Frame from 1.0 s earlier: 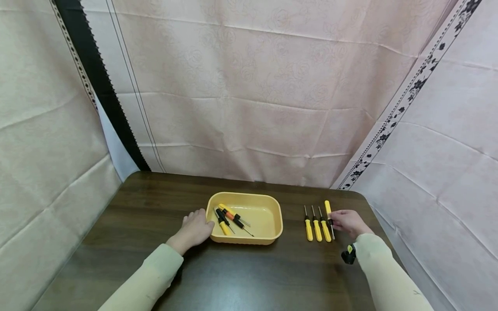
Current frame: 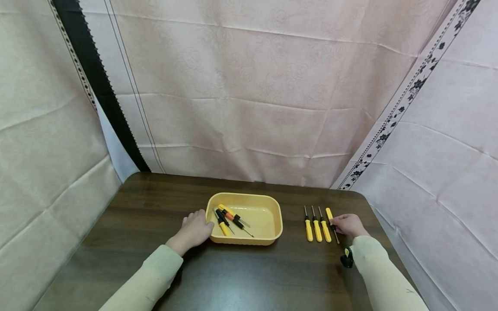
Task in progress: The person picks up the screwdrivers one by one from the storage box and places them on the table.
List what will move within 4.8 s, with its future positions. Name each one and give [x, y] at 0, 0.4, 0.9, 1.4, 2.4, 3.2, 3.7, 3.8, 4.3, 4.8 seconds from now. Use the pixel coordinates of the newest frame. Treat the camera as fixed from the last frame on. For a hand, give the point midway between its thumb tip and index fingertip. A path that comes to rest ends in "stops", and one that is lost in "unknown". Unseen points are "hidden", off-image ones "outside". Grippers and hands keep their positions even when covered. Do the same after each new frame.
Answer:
right hand: [330, 223] [330, 222] [330, 221] [331, 221] [313, 202] [270, 199] [246, 206] [243, 207] [238, 211] [238, 214]

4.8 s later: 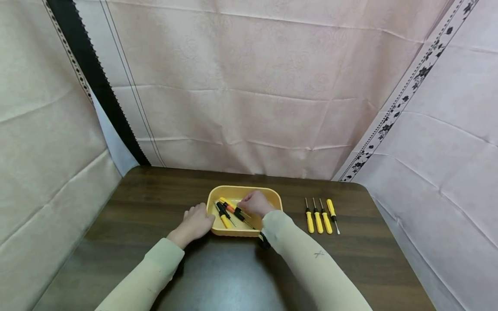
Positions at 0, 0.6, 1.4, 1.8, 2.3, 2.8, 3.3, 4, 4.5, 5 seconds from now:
yellow and black screwdriver: [232, 206] [232, 206] [241, 209] [240, 208] [240, 208] [248, 200] [266, 191] [304, 195] [317, 202] [335, 208]
right hand: [238, 207] [239, 210] [247, 215] [243, 213] [244, 214] [247, 203] [265, 194] [303, 198] [315, 204] [332, 211]

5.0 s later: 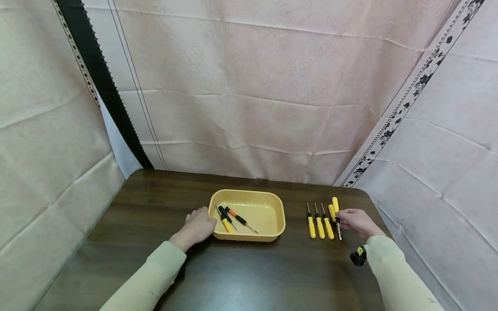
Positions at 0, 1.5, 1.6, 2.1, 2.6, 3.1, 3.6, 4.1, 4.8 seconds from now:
right hand: [334, 215] [342, 224] [342, 224] [342, 223] [341, 209] [319, 199] [305, 195] [287, 191] [253, 199]

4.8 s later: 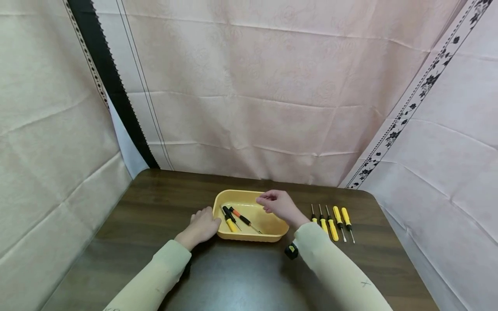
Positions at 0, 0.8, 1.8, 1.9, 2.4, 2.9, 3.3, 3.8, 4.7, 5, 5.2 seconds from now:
orange and black screwdriver: [241, 217] [242, 217] [242, 217] [242, 217] [242, 218] [242, 217] [243, 214] [264, 197] [297, 193] [312, 196] [325, 199]
right hand: [257, 200] [245, 219] [244, 223] [244, 223] [244, 223] [244, 224] [245, 220] [264, 203] [297, 197] [313, 200] [325, 203]

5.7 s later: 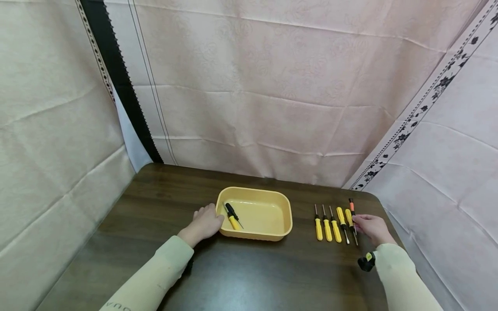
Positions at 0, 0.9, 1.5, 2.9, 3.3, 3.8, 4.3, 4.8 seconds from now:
orange and black screwdriver: [353, 213] [357, 224] stops
right hand: [351, 218] [356, 230] [358, 233] [295, 190] [258, 200] [237, 212] [234, 214] [234, 216]

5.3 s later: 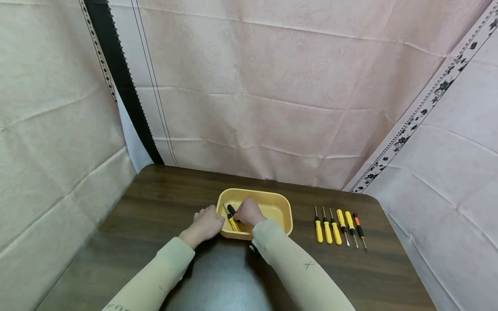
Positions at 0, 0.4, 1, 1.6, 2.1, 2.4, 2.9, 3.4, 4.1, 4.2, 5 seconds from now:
black screwdriver: [234, 213] [242, 204] [281, 199] [316, 226] [321, 251] [322, 254] [322, 255] [323, 256] [318, 256] stops
right hand: [236, 218] [240, 209] [279, 201] [314, 226] [319, 252] [322, 257] [323, 259] [323, 262] [320, 234] [318, 230] [290, 211]

